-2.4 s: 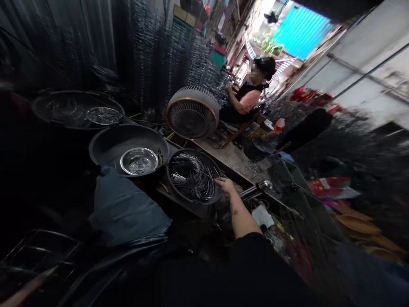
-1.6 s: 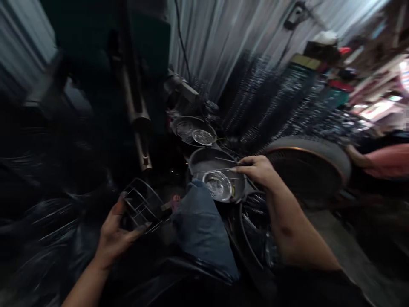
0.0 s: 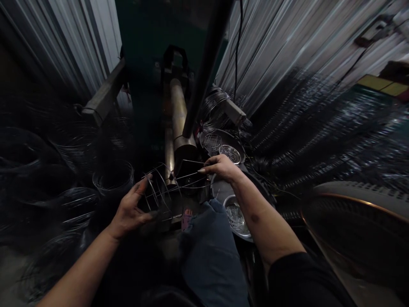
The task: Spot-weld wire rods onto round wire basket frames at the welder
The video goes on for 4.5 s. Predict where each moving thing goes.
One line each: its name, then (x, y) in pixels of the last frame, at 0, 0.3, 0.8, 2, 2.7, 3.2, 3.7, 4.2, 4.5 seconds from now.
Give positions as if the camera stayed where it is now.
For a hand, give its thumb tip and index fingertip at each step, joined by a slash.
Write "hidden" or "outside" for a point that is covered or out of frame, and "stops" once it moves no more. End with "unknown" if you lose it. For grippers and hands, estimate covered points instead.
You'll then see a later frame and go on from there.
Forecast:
round wire basket frame: (158, 194) (159, 192) (161, 190) (160, 188) (160, 185) (161, 183) (163, 181) (151, 220) (141, 251)
pair of curved wire rods: (193, 171) (194, 170) (196, 170) (194, 173) (190, 168) (192, 166) (194, 165) (195, 197) (193, 208)
left hand: (158, 209)/(149, 175) (159, 207)/(150, 174) (161, 205)/(152, 172) (158, 204)/(147, 171) (159, 199)/(148, 167) (161, 197)/(150, 166) (160, 197)/(151, 165) (148, 236)/(136, 199) (128, 263)/(126, 241)
right hand: (198, 172)/(204, 171) (197, 171)/(204, 169) (197, 169)/(203, 168) (196, 177)/(199, 177) (193, 169)/(197, 170) (194, 168)/(198, 168) (195, 167)/(199, 167) (198, 212)/(200, 208) (154, 306)/(156, 284)

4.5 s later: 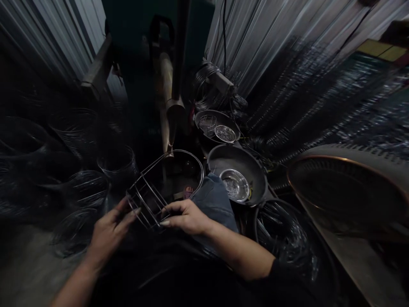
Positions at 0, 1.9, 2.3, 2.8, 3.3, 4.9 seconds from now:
round wire basket frame: (147, 203) (158, 179) (162, 173) (164, 171) (162, 166) (160, 159)
pair of curved wire rods: (187, 171) (186, 159) (187, 155) (190, 153) (186, 145) (185, 138)
left hand: (137, 212)/(134, 201) (161, 195)/(145, 172) (167, 189)/(149, 166) (168, 186)/(152, 163) (167, 178)/(151, 154) unknown
right hand: (160, 230)/(161, 222) (177, 155)/(178, 157) (181, 150)/(182, 154) (184, 147)/(188, 153) (180, 139)/(185, 145) (180, 137)/(182, 142)

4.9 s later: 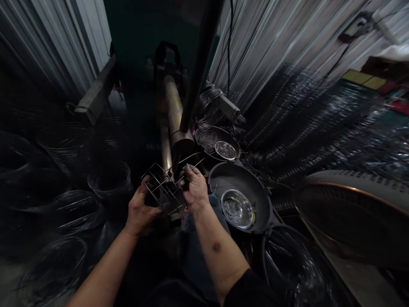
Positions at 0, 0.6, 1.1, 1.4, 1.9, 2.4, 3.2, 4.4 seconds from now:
round wire basket frame: (162, 188) (163, 186) (162, 182) (162, 183) (145, 197) (172, 263) (174, 297) (178, 274)
pair of curved wire rods: (190, 165) (188, 161) (186, 161) (187, 162) (188, 182) (186, 230) (173, 186) (174, 172)
right hand: (185, 164)/(187, 168) (180, 158)/(183, 165) (179, 153)/(180, 160) (178, 153)/(181, 159) (162, 196)/(166, 196) (163, 250)/(156, 267) (183, 188)/(177, 186) (187, 176)/(181, 171)

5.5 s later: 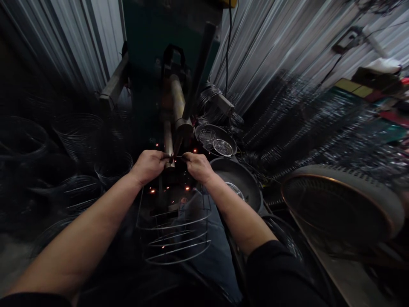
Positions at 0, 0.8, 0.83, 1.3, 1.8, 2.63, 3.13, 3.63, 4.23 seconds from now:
round wire basket frame: (174, 235) (170, 235) (171, 236) (171, 239) (170, 234) (142, 224) (154, 211) (163, 200) (153, 195)
pair of curved wire rods: (174, 156) (170, 156) (170, 156) (174, 158) (174, 159) (175, 175) (183, 180) (190, 185) (183, 184)
short wire piece: hidden hidden hidden hidden hidden hidden hidden (229, 207) (183, 187)
left hand: (167, 160)/(169, 160) (161, 162)/(160, 159) stops
right hand: (184, 160)/(180, 159) (184, 160)/(180, 158) (184, 160)/(180, 158) (187, 160)/(187, 161) (191, 162)/(192, 168) (196, 181)/(195, 173) (224, 194)/(227, 194) (228, 204)/(229, 204) (186, 190)/(187, 193)

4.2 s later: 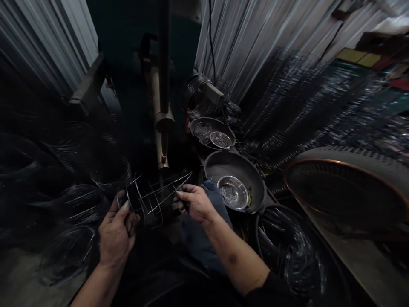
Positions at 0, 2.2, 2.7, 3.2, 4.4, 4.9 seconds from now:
round wire basket frame: (144, 200) (132, 174) (131, 174) (130, 176) (146, 234) (159, 216)
pair of curved wire rods: (174, 185) (155, 158) (155, 159) (154, 159) (177, 233) (184, 222)
short wire piece: (174, 189) (164, 155) (164, 156) (163, 155) hidden hidden
left hand: (132, 201)/(125, 192) (124, 163)/(118, 170) (124, 162)/(119, 167) (122, 161)/(118, 166) (142, 269)/(150, 253) (157, 219)/(153, 212)
right hand: (176, 193)/(179, 194) (172, 157)/(167, 152) (173, 157)/(167, 155) (171, 155)/(166, 153) (214, 182)/(215, 179) (229, 186)/(231, 185)

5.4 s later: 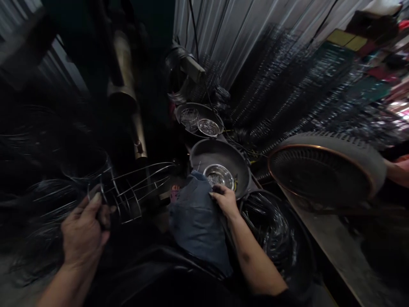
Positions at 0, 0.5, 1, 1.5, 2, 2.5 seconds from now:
round wire basket frame: (116, 196) (100, 200) (100, 191) (96, 184) (91, 177) (88, 179)
pair of curved wire rods: (155, 173) (140, 175) (136, 170) (131, 162) (128, 155) (127, 156)
short wire piece: (210, 193) (155, 177) (140, 168) (135, 157) (135, 152) (133, 150)
left hand: (102, 193)/(104, 193) (89, 198)/(89, 190) (90, 194)/(86, 185) (87, 184)/(88, 176) (83, 173)/(84, 166) (79, 170)/(83, 166)
right hand: (212, 191)/(212, 186) (159, 179)/(159, 180) (140, 172)/(145, 174) (134, 161)/(142, 162) (137, 152)/(142, 154) (148, 150)/(151, 149)

